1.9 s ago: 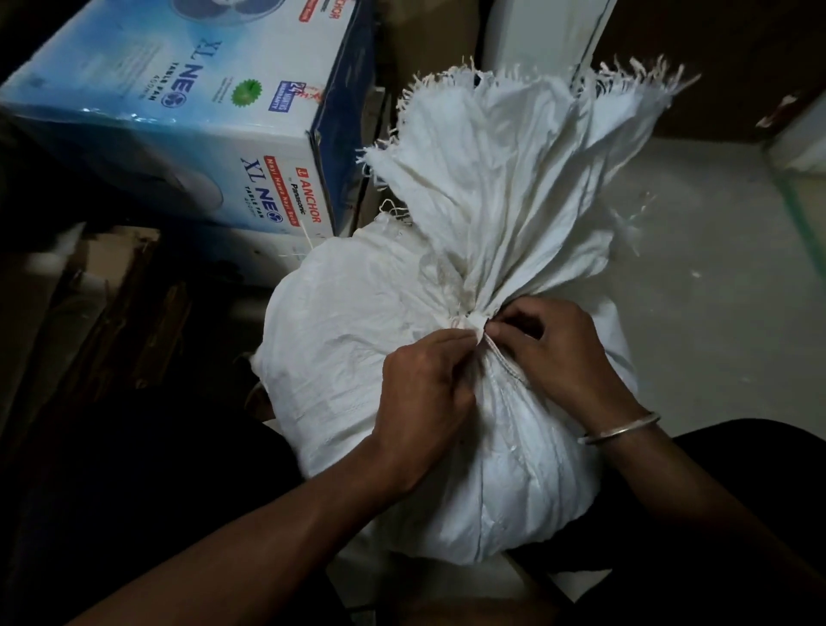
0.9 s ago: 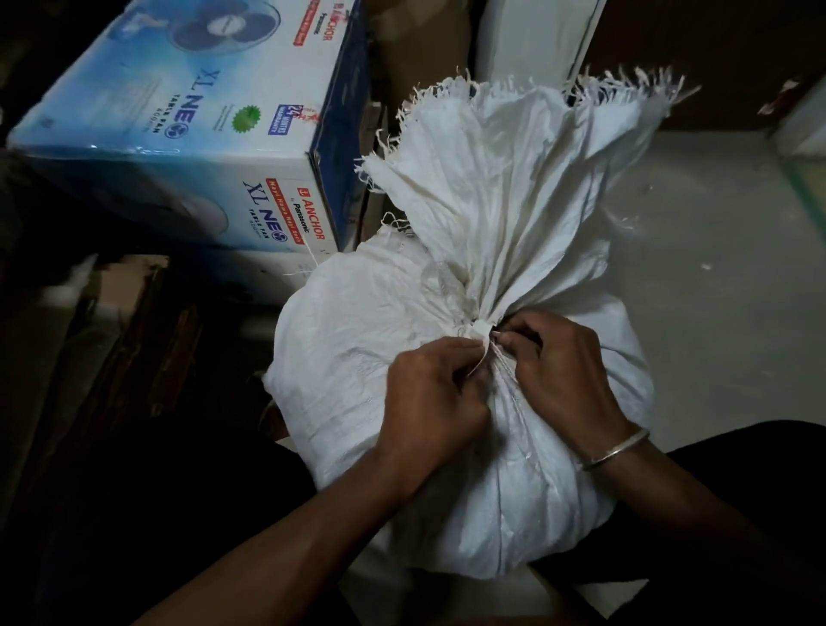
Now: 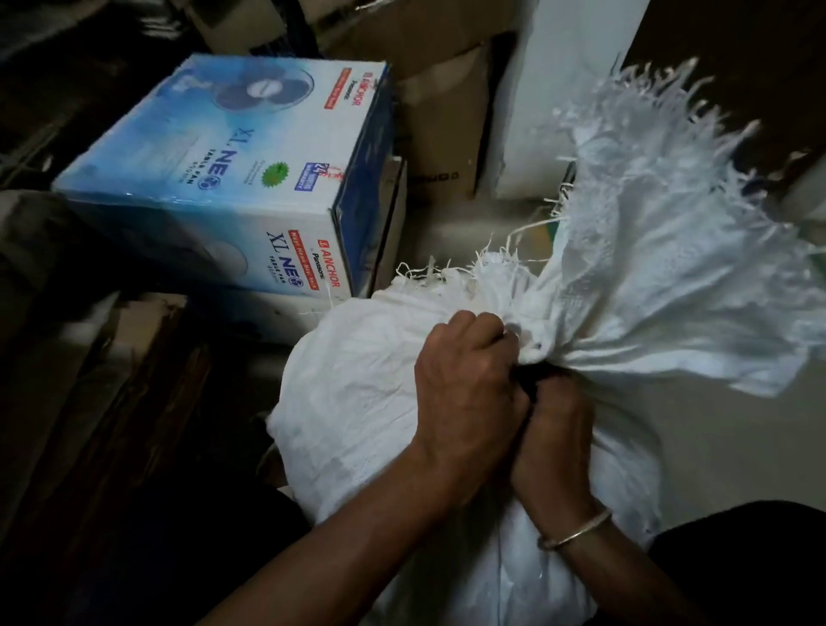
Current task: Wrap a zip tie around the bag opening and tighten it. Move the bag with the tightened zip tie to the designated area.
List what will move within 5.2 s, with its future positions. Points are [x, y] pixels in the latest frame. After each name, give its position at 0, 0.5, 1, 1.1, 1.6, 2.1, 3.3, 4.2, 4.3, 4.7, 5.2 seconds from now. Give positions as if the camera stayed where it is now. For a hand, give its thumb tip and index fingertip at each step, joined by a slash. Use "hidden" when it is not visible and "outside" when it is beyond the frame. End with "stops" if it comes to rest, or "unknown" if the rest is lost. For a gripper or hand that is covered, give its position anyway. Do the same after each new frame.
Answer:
white woven sack: [497, 381] [487, 404] [483, 401] [477, 404] [479, 410] [483, 417] [475, 423] [483, 416] [481, 415] [482, 430] [474, 432]
white tie strip: [527, 346] [529, 423] [518, 370] [487, 385] [494, 388] [496, 393] [496, 400] [499, 393] [503, 402] [494, 391] [488, 392]
left hand: [495, 377]/[502, 362] [495, 436]/[511, 417] [489, 375]/[501, 363] [461, 354]/[470, 341] [495, 371]/[466, 379] [486, 382]/[470, 374] [489, 390]/[474, 390] [500, 403]/[476, 429] [506, 420]/[485, 444] [438, 363]/[433, 370] [401, 390]/[399, 374]

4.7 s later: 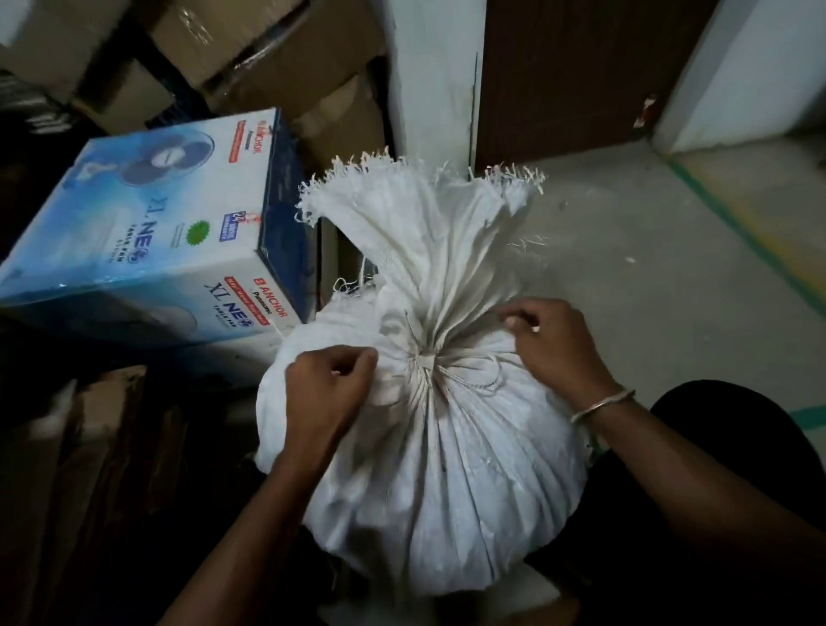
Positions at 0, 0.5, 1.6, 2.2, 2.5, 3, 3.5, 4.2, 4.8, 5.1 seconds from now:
white woven sack: [423, 394] [423, 400] [414, 378] [421, 382] [420, 380] [408, 346] [429, 264] outside outside outside
white tie strip: [427, 361] [428, 365] [423, 336] [424, 336] [424, 336] [425, 338] [451, 251] outside outside outside
left hand: [371, 350]/[372, 358] [354, 384]/[349, 372] [389, 402]/[355, 350] [360, 411]/[322, 377] [356, 390]/[326, 361] [347, 363]/[346, 363] [349, 295]/[346, 293] outside outside outside
right hand: [512, 325]/[497, 313] [515, 355]/[508, 349] [502, 359]/[486, 322] [498, 368]/[507, 316] [491, 363]/[509, 320] [503, 333]/[500, 331] [555, 259]/[540, 244] outside outside outside

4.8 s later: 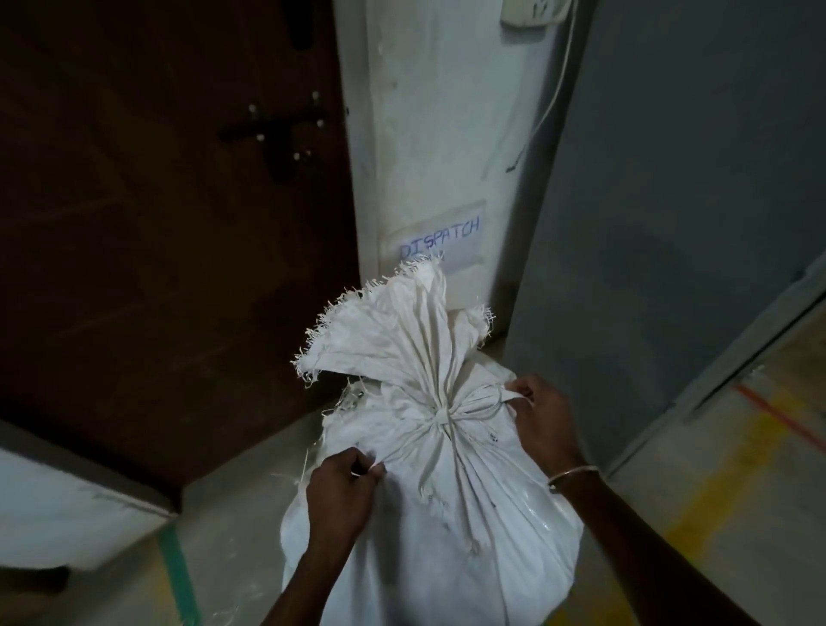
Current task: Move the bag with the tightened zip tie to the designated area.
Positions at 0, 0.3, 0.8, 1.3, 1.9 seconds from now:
white woven sack: [432, 465] [481, 363] [484, 356] [483, 384] [488, 393]
white tie strip: [443, 416] [487, 337] [487, 343] [485, 376] [490, 385]
left hand: [381, 467]/[375, 481] [441, 372]/[441, 378] [455, 376]/[457, 377] [451, 405]/[458, 402] [478, 412]/[450, 400]
right hand: [512, 397]/[505, 392] [538, 324]/[534, 320] [527, 328]/[521, 329] [517, 357]/[512, 360] [510, 387]/[511, 360]

